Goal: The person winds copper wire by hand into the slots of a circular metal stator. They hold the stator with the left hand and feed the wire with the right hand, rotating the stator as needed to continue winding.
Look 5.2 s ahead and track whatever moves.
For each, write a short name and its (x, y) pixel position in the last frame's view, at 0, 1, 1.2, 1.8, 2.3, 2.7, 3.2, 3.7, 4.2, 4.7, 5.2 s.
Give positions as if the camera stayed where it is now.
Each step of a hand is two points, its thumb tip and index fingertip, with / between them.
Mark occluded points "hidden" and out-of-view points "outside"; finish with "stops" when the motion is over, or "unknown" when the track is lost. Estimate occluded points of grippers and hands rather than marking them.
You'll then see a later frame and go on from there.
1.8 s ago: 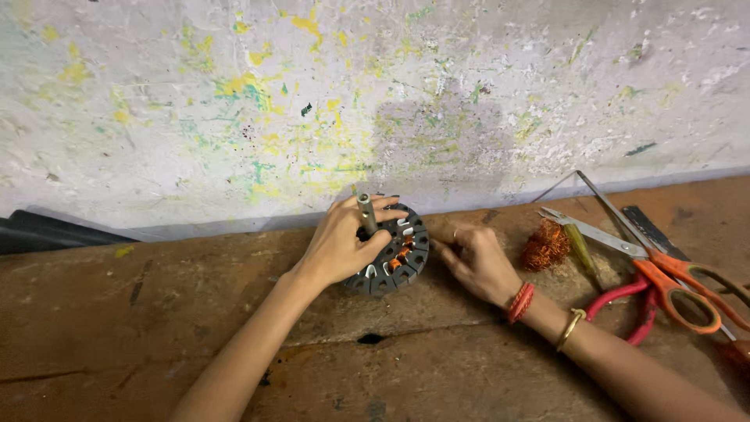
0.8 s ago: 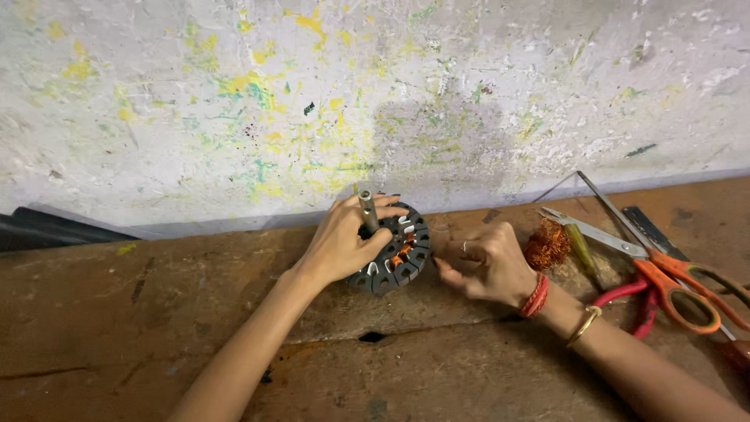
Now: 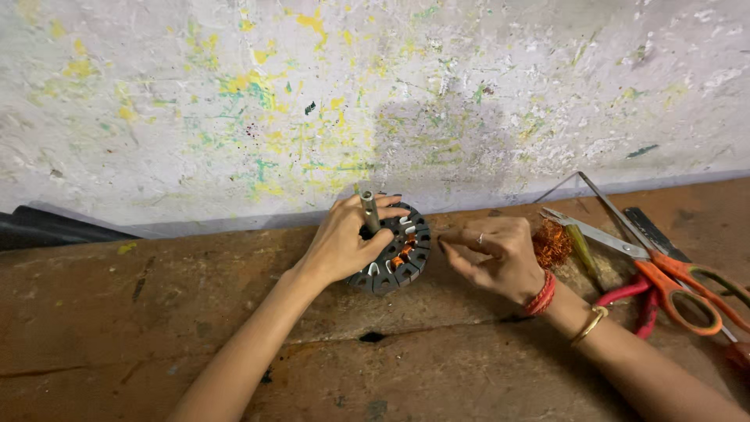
thin copper wire strand: (437, 239) (448, 235) (453, 243) (442, 244) (432, 244) (433, 253) (445, 219) (449, 241) (441, 247) (431, 254) (431, 252)
left hand: (382, 231)/(374, 247) (382, 233)/(393, 228) (383, 232)/(395, 227) (380, 232)/(367, 253) (383, 233)/(398, 218) (380, 231)/(379, 241) (383, 232)/(397, 221) (381, 233)/(396, 223) (383, 232)/(398, 220) (382, 232)/(396, 223) (381, 231)/(391, 230)
right hand: (447, 242)/(443, 237) (456, 239)/(462, 232) (461, 242)/(470, 239) (456, 250)/(464, 225) (437, 254)/(430, 235) (446, 254)/(442, 255) (455, 219)/(455, 221) (455, 242)/(461, 233) (454, 255)/(459, 235) (437, 261)/(431, 255) (445, 255)/(453, 258)

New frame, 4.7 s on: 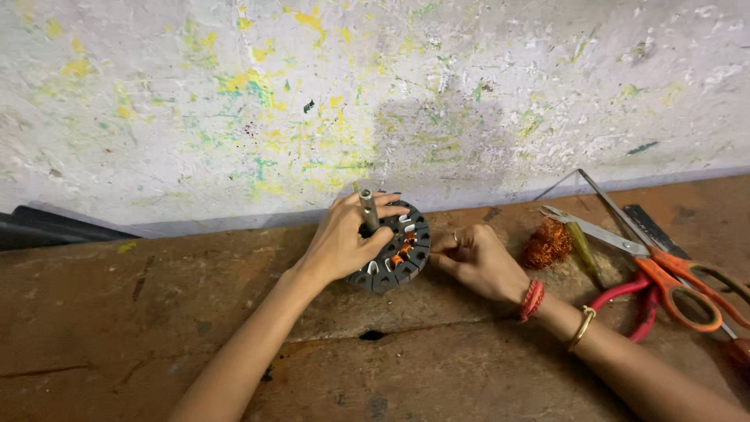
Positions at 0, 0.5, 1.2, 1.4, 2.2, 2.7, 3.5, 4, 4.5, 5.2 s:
thin copper wire strand: (431, 252) (431, 250) (444, 216) (444, 221) (444, 238) (439, 243) (433, 249) (430, 253) (441, 222) (446, 234)
left hand: (382, 230)/(396, 221) (381, 230)/(391, 228) (382, 231)/(385, 236) (381, 230)/(382, 239) (383, 231)/(397, 222) (381, 230)/(396, 222) (381, 231)/(397, 215) (379, 230)/(397, 215) (383, 230)/(397, 216) (382, 229)/(385, 236)
right hand: (437, 259)/(431, 253) (445, 253)/(453, 256) (455, 216)/(455, 213) (455, 222)/(457, 225) (455, 237)/(449, 236) (451, 245)/(459, 245) (435, 266)/(425, 228) (444, 256)/(466, 267) (454, 224)/(447, 218) (456, 235)/(458, 236)

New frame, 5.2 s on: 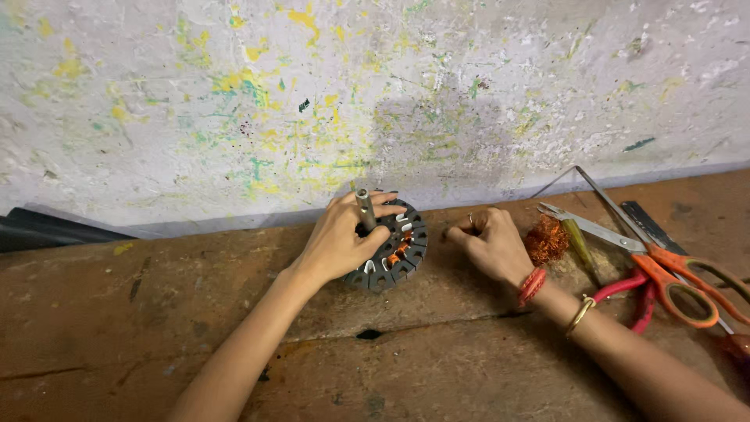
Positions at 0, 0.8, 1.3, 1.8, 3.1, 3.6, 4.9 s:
thin copper wire strand: (444, 232) (439, 240) (439, 245) (432, 236) (444, 249) (442, 223) (451, 262)
left hand: (380, 228)/(383, 235) (357, 204)/(386, 177) (365, 202)/(390, 214) (368, 205)/(398, 198) (373, 209)/(387, 224) stops
right hand: (454, 233)/(456, 234) (443, 239)/(472, 249) (443, 249)/(455, 237) (440, 240)/(438, 232) (452, 245)/(445, 249) (452, 224)/(448, 226) (459, 259)/(457, 265)

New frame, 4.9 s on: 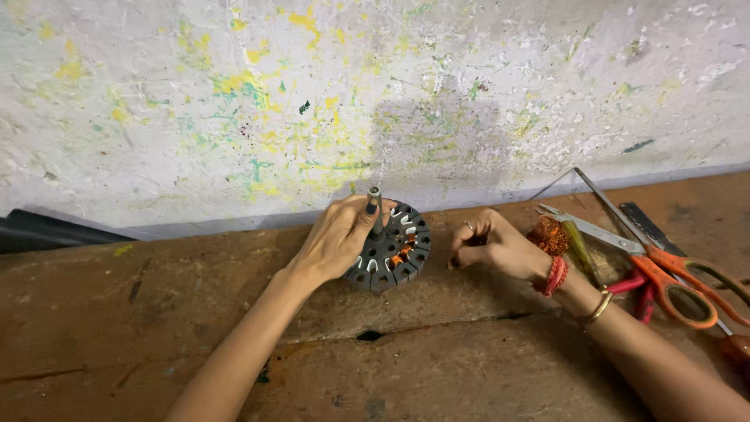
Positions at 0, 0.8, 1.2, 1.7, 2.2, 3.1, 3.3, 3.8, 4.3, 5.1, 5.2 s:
thin copper wire strand: (450, 264) (462, 214) (448, 219) (429, 225) (432, 232) (428, 253) (428, 258) (435, 252) (439, 229) (449, 238) (451, 242)
right hand: (459, 260)/(457, 266) (468, 214)/(462, 216) (462, 235)/(464, 215) (442, 237)/(428, 215) (446, 235)/(441, 227) (439, 258)/(430, 251) (442, 262)/(433, 255) (445, 256)/(441, 251) (447, 228)/(459, 240) (456, 239)/(458, 230) (458, 242)/(458, 233)

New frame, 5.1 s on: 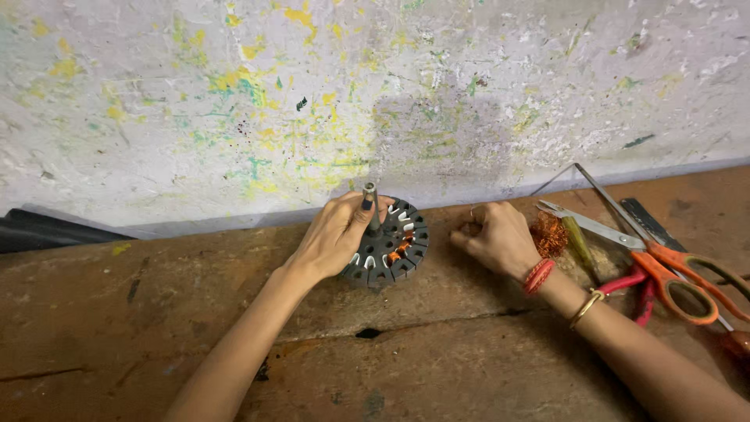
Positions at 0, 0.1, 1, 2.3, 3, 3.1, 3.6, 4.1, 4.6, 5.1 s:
thin copper wire strand: (449, 234) (451, 239) hidden (435, 221) (445, 228) (447, 230) (438, 239) (429, 249) (431, 253) (434, 233)
right hand: (456, 236)/(458, 227) (458, 238)/(458, 229) (434, 258)/(425, 220) (443, 222)/(459, 234) (454, 228)/(476, 242) (456, 233)/(474, 237) (449, 240)/(465, 233) (434, 259)/(432, 240) (442, 258)/(449, 255) (445, 235)/(450, 238)

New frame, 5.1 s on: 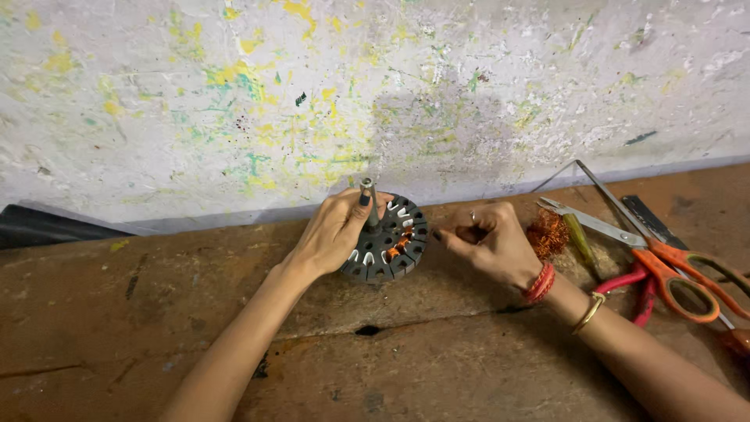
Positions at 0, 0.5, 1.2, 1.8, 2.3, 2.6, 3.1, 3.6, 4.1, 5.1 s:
thin copper wire strand: (434, 231) (441, 226) (455, 233) (430, 238) (437, 245) (433, 225) (440, 218) (442, 233) (446, 237) (429, 248)
right hand: (445, 233)/(450, 236) (450, 225)/(460, 228) (458, 232)/(472, 226) (434, 246)/(432, 220) (446, 245)/(439, 242) (444, 227)/(444, 225) (451, 218)/(454, 213) (452, 231)/(456, 226) (454, 241)/(465, 231) (442, 251)/(438, 250)

